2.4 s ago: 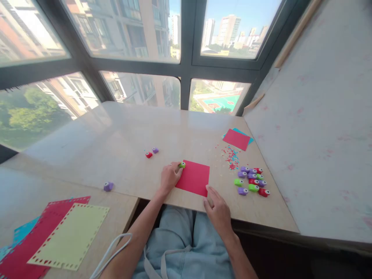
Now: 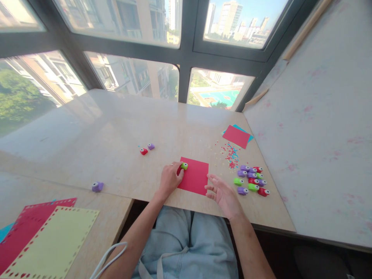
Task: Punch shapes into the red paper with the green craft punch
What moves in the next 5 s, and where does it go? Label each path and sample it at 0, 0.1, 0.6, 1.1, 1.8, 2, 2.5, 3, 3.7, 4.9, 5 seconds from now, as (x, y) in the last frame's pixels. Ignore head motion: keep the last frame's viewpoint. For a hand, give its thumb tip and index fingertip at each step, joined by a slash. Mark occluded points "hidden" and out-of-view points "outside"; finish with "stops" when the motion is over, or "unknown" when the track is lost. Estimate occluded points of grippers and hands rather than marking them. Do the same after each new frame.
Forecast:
red paper sheet: (194, 176) (194, 175) (191, 174) (186, 173) (195, 175) (203, 175) (202, 178) stops
right hand: (213, 180)/(210, 175) (214, 180)/(211, 176) (205, 176)/(203, 171) (195, 169)/(192, 168) (201, 169)/(200, 170) (208, 170)/(207, 171) (207, 173)/(204, 174) (210, 173)/(207, 174) (209, 174)/(206, 177) (207, 170)/(205, 170) (206, 170)/(205, 170)

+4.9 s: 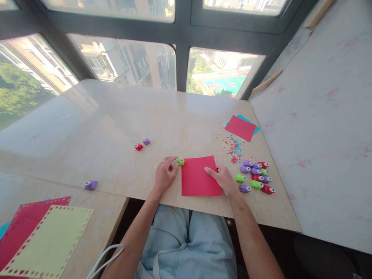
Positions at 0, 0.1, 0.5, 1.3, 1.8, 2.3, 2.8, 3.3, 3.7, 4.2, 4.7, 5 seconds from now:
left hand: (177, 164)/(178, 159) (177, 164)/(179, 159) (178, 165)/(180, 160) (178, 165)/(180, 159) (178, 165)/(180, 159) (178, 164)/(179, 159) (179, 157)/(173, 165) (182, 157)/(176, 166) stops

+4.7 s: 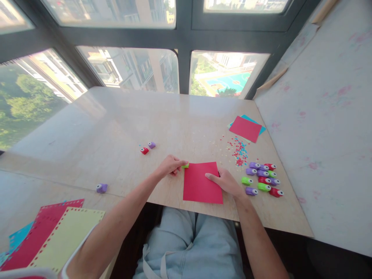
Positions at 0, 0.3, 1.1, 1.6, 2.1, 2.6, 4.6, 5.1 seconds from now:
red paper sheet: (202, 182) (202, 182) (202, 183) (203, 182) (205, 182) (206, 185) (197, 188) (198, 189)
green craft punch: (185, 165) (185, 166) (185, 166) (182, 165) (178, 164) (163, 160) (250, 200) (249, 191)
left hand: (188, 162)/(180, 170) (188, 162)/(181, 170) (189, 163)/(181, 170) (183, 160)/(178, 167) (183, 167)/(181, 158) (166, 161)/(163, 158) (248, 203)/(252, 200) (248, 195)/(251, 193)
right hand: (206, 174)/(205, 175) (206, 175)/(205, 174) (207, 175)/(206, 175) (209, 175)/(207, 174) (213, 177)/(212, 177) (215, 180)/(214, 180) (204, 170)/(206, 170) unknown

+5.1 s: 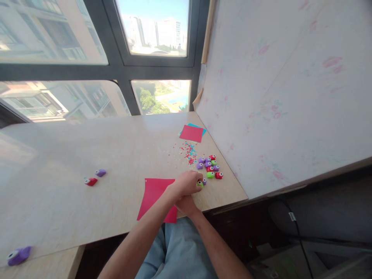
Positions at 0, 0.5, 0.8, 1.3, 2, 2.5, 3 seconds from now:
red paper sheet: (158, 201) (159, 201) (159, 204) (160, 201) (160, 205) (160, 209) (160, 209)
green craft punch: (199, 184) (199, 180) (198, 175) (202, 175) (205, 185) (201, 179) (192, 164)
left hand: (199, 187)/(202, 184) (199, 183)/(202, 179) (198, 179)/(199, 175) (202, 180)/(202, 175) (205, 189)/(207, 184) (202, 182)/(204, 178) (190, 166)/(194, 162)

